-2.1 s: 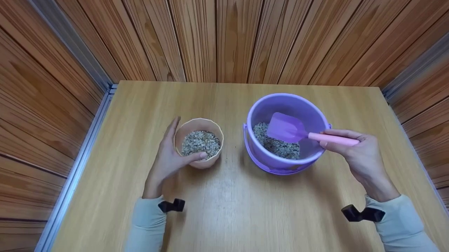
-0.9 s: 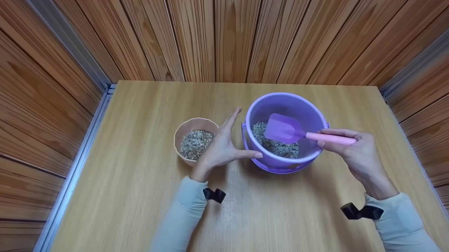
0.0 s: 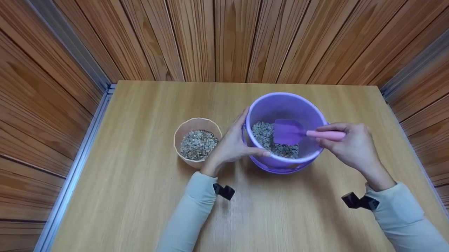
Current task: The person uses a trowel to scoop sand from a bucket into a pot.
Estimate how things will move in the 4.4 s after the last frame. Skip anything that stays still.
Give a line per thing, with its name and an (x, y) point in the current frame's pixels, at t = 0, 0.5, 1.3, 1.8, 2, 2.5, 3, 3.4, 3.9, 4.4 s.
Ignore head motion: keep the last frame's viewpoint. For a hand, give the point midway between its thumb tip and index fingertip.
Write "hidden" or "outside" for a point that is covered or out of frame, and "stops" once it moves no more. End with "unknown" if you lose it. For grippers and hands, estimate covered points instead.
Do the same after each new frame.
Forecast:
purple trowel with pink handle: (305, 134) (299, 133) (292, 130) (288, 131) (287, 131) (287, 131) (287, 131) (286, 134) (284, 133) (286, 130)
right hand: (315, 137) (311, 133) (305, 130) (298, 129) (297, 130) (296, 131) (298, 132) (296, 135) (293, 134) (299, 129)

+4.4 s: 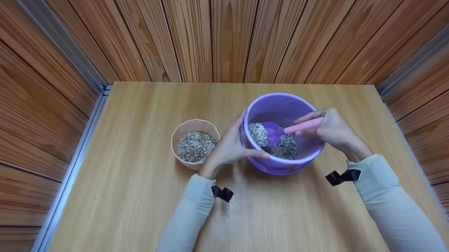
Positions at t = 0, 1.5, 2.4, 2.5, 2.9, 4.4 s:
purple trowel with pink handle: (284, 131) (312, 126) stops
left hand: (260, 129) (259, 130) (236, 128) (227, 127) (203, 128) (192, 143)
right hand: (297, 130) (331, 128) (331, 127) (331, 128) (331, 127) (327, 126)

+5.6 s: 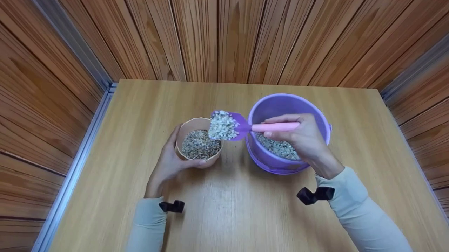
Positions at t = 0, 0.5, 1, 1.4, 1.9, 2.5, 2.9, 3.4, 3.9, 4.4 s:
purple trowel with pink handle: (251, 128) (239, 128) (234, 130) (231, 130) (227, 129) (220, 137) (223, 136) (218, 135) stops
right hand: (267, 130) (254, 129) (248, 130) (243, 130) (236, 131) (228, 137) (231, 134) (223, 135) (227, 132) (232, 132)

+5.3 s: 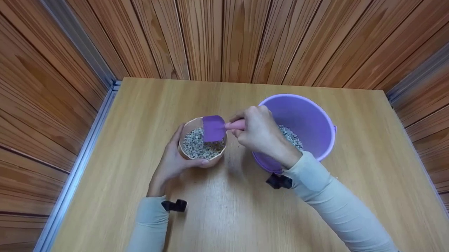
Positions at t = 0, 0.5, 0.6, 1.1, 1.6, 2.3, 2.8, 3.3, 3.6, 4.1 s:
purple trowel with pink handle: (225, 127) (233, 122) (236, 123) (253, 121) (292, 118) (354, 122) (377, 129) (367, 145) (360, 151) (355, 154)
right hand: (234, 128) (247, 124) (251, 124) (272, 124) (312, 121) (377, 128) (398, 136) (385, 152) (374, 157) (367, 159)

